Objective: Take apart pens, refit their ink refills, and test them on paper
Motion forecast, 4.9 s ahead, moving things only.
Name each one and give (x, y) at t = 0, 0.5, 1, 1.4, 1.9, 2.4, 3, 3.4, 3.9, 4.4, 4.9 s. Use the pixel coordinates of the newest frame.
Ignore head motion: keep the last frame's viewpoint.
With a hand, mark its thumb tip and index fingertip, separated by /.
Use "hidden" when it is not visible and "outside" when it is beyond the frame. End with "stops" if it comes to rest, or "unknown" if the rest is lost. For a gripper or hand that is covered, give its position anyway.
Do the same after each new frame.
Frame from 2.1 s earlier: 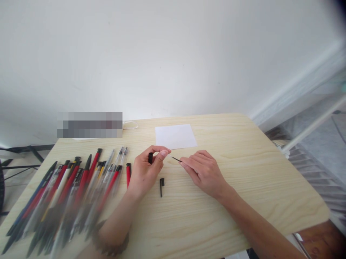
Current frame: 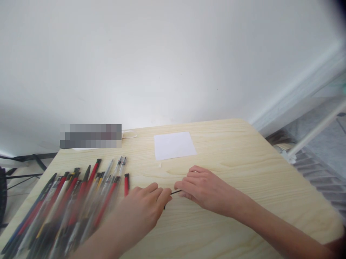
black pen barrel: (151, 193) (149, 200) (140, 188) (149, 192) (146, 183) (142, 176) (136, 177) (133, 176) (135, 177) (136, 177) (139, 179)
black pen tip section with ink refill: (177, 191) (174, 198) (189, 169) (187, 166) (184, 165) (175, 172) (170, 172) (168, 176) (168, 177) (170, 174) (172, 172)
left hand: (161, 199)/(164, 205) (166, 201)/(165, 221) (166, 186)/(167, 203) (161, 185)/(173, 184) (160, 186)/(173, 177) (161, 174)/(161, 169) (159, 171)/(156, 165) (158, 172)/(152, 171) (160, 175)/(151, 173) (159, 174)/(160, 171) (158, 175)/(161, 171)
right hand: (180, 195)/(183, 194) (184, 195)/(183, 198) (196, 169)/(193, 173) (192, 169)/(191, 172) (183, 167)/(180, 170) (178, 176)/(173, 175) (175, 178)/(172, 177) (173, 180)/(170, 180) (173, 181)/(170, 181) (175, 178)/(172, 179) (177, 177)/(174, 176)

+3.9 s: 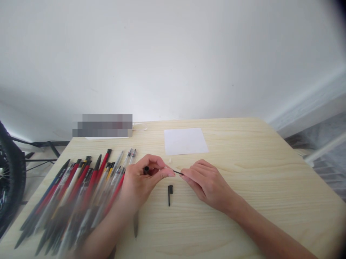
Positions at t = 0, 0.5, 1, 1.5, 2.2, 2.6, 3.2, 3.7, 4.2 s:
black pen barrel: (147, 170) (148, 170) (151, 173) (157, 179) (149, 176) (145, 171) (159, 176) (163, 177) (167, 179)
black pen tip section with ink refill: (180, 173) (182, 170) (185, 169) (182, 174) (185, 176) (184, 174) (184, 173) (181, 176) (188, 179)
left hand: (173, 170)/(164, 168) (172, 170)/(173, 166) (170, 170)/(174, 167) (172, 177)/(175, 173) (171, 181)/(177, 179) (169, 173)/(171, 168) (174, 180)/(169, 173) (172, 181)/(174, 171) (174, 183)/(178, 176)
right hand: (185, 178)/(182, 178) (188, 175)/(184, 175) (190, 174)/(186, 173) (190, 174)/(187, 175) (193, 176)/(189, 178) (190, 175)/(186, 177) (190, 175)/(187, 175) (188, 176)/(186, 178) (184, 185)/(187, 176)

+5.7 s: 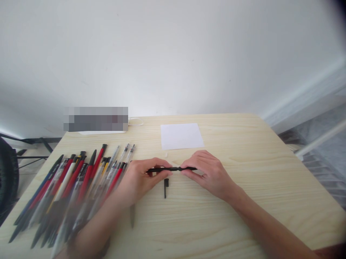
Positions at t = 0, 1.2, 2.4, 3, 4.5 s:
black pen barrel: (161, 170) (159, 162) (154, 162) (144, 150) (161, 160)
black pen tip section with ink refill: (185, 168) (185, 168) (182, 169) (177, 167) (190, 157)
left hand: (169, 173)/(170, 169) (170, 168)/(163, 159) (172, 171)/(168, 164) (158, 152)/(158, 150) (166, 160)/(166, 158)
right hand: (184, 172)/(183, 171) (183, 170)/(181, 168) (180, 173)/(176, 168) (183, 171)/(180, 170) (197, 159)/(194, 159)

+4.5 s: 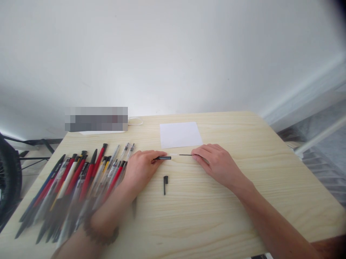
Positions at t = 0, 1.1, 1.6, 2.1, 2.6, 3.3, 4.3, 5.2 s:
black pen barrel: (160, 158) (159, 160) (158, 166) (157, 175) (159, 176) (140, 148) (146, 151) (157, 161)
black pen tip section with ink refill: (189, 155) (187, 156) (186, 161) (185, 165) (184, 166) (182, 159) (184, 158) (186, 165)
left hand: (165, 158)/(166, 156) (165, 161)/(165, 159) (166, 167)/(167, 167) (168, 173)/(174, 172) (166, 174)/(169, 176) (145, 146)/(158, 151) (152, 152)/(163, 155) (171, 170)/(172, 161)
right hand: (196, 156)/(193, 157) (195, 158)/(192, 157) (194, 162)/(189, 161) (197, 163)/(188, 164) (196, 164)/(188, 165) (191, 162)/(186, 161) (192, 161)/(186, 160) (181, 169)/(183, 162)

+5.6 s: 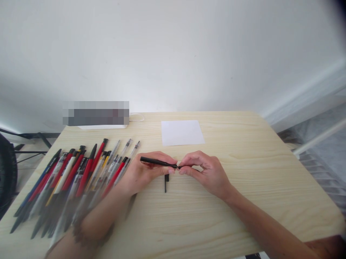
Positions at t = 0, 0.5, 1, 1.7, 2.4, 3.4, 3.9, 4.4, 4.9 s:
black pen barrel: (158, 162) (157, 160) (151, 155) (152, 160) (152, 158) (148, 152) (154, 153) (150, 151) (156, 155)
black pen tip section with ink refill: (183, 168) (182, 167) (184, 166) (182, 163) (182, 160) (187, 154) (191, 150) (190, 152) (193, 150)
left hand: (174, 172)/(176, 165) (176, 170)/(175, 163) (171, 164)/(169, 159) (171, 168)/(171, 160) (171, 166)/(171, 159) (164, 153)/(167, 149) (168, 156)/(168, 151) (164, 153)/(161, 150) (168, 159)/(165, 154)
right hand: (182, 171)/(183, 164) (181, 171)/(186, 169) (184, 174)/(177, 164) (185, 168)/(179, 162) (186, 164)/(178, 159) (195, 157)/(189, 155) (197, 154)/(191, 152) (196, 156)/(190, 154) (199, 154)/(193, 152)

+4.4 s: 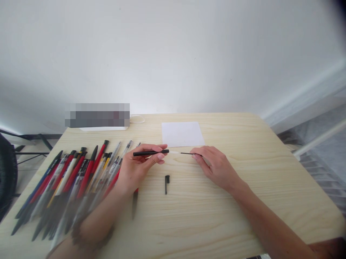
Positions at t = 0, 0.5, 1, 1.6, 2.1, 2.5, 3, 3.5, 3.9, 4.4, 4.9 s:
black pen barrel: (151, 153) (157, 156) (156, 159) (153, 153) (161, 162) (161, 165) (160, 166) (162, 167) (159, 164) (157, 160) (155, 159)
black pen tip section with ink refill: (190, 153) (193, 152) (190, 154) (191, 153) (188, 160) (187, 167) (187, 168) (187, 167) (186, 166) (184, 158) (184, 160)
left hand: (165, 155)/(162, 152) (168, 161)/(166, 156) (167, 160)/(170, 156) (164, 157)/(153, 152) (172, 166)/(162, 161) (174, 171)/(163, 166) (173, 172)/(161, 167) (175, 171)/(169, 167) (173, 168)/(169, 165) (170, 162)/(164, 160) (170, 161)/(163, 159)
right hand: (197, 157)/(190, 156) (199, 156)/(193, 153) (197, 157)/(192, 155) (198, 156)/(193, 154) (189, 165)/(185, 160) (183, 172)/(183, 165) (182, 173)/(183, 169) (180, 173)/(185, 165) (180, 174)/(182, 166) (190, 160)/(186, 160) (187, 165)/(185, 161)

